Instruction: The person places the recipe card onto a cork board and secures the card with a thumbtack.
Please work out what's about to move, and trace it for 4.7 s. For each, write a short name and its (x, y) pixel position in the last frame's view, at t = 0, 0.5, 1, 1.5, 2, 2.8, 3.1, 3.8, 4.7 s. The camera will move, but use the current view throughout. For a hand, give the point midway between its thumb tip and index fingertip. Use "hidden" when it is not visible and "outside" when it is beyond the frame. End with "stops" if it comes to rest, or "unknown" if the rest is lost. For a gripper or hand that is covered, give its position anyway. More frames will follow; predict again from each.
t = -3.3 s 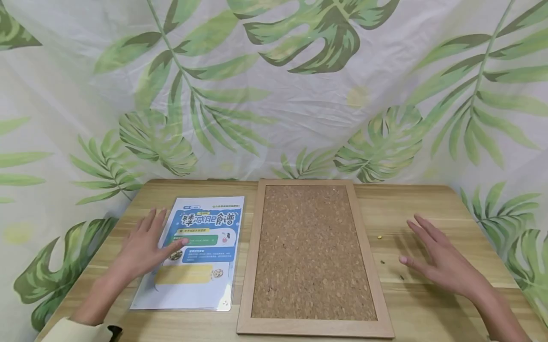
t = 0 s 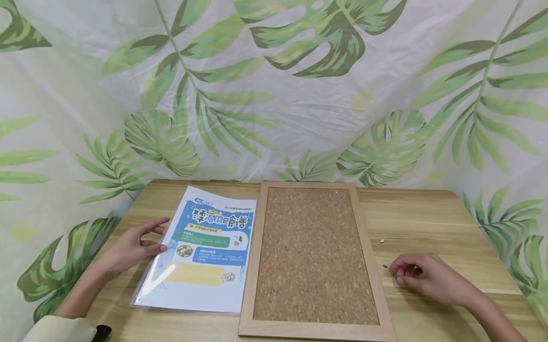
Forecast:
laminated recipe card: (205, 248) (196, 239) (204, 227) (232, 227) (258, 230) (293, 237) (304, 244) (312, 253) (313, 252)
left hand: (161, 232) (146, 223) (153, 217) (181, 217) (208, 217) (243, 222) (254, 226) (264, 241) (265, 239)
right hand: (382, 274) (376, 268) (368, 260) (364, 255) (360, 251) (342, 245) (335, 242) (324, 234) (304, 214)

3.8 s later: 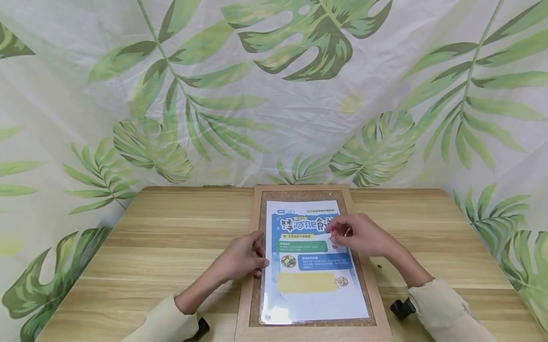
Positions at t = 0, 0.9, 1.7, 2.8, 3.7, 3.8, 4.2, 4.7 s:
right hand: (319, 236) (299, 216) (279, 208) (265, 204) (260, 202) stops

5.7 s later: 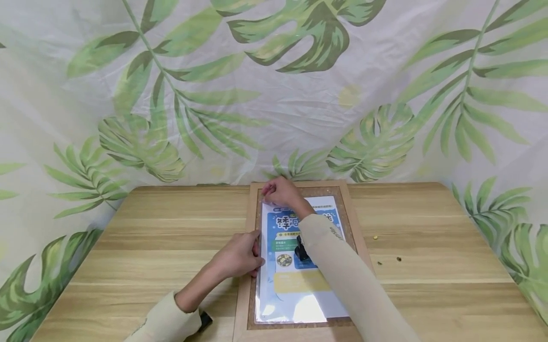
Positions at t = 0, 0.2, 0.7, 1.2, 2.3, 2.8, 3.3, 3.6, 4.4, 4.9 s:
right hand: (254, 197) (254, 197) (257, 197) (276, 200) (329, 215) (352, 226) (369, 238) (378, 246) (387, 257) (385, 259)

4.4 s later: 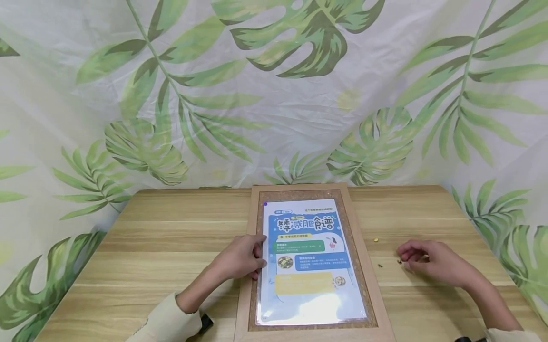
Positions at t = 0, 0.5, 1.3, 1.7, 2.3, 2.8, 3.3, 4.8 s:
right hand: (387, 258) (385, 260) (384, 260) (381, 259) (369, 246) (353, 232) (341, 223) (327, 206)

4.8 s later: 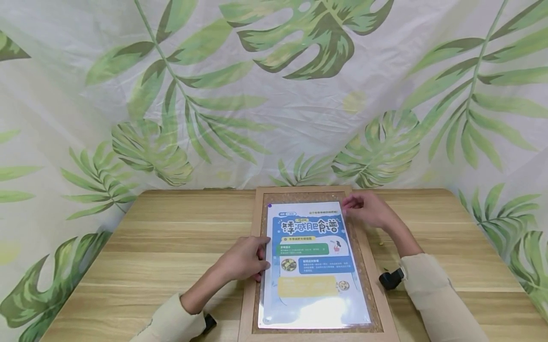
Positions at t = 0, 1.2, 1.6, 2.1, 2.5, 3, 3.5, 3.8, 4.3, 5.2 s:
right hand: (332, 208) (325, 200) (326, 199) (326, 200) (330, 205) (340, 215) (352, 224) (357, 230) (366, 240) (369, 247)

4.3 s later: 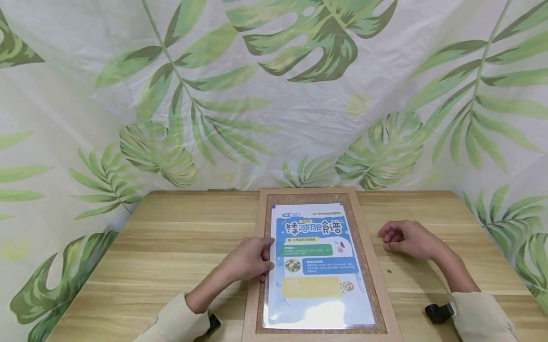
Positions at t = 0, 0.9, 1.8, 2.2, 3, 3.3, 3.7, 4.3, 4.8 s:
yellow thumbtack: (384, 244) (384, 246) (380, 252) (376, 262) (344, 283) (334, 288) (318, 296) (290, 310) (274, 317)
right hand: (370, 242) (373, 249) (369, 254) (362, 261) (333, 282) (324, 287) (309, 298) (281, 311) (267, 317)

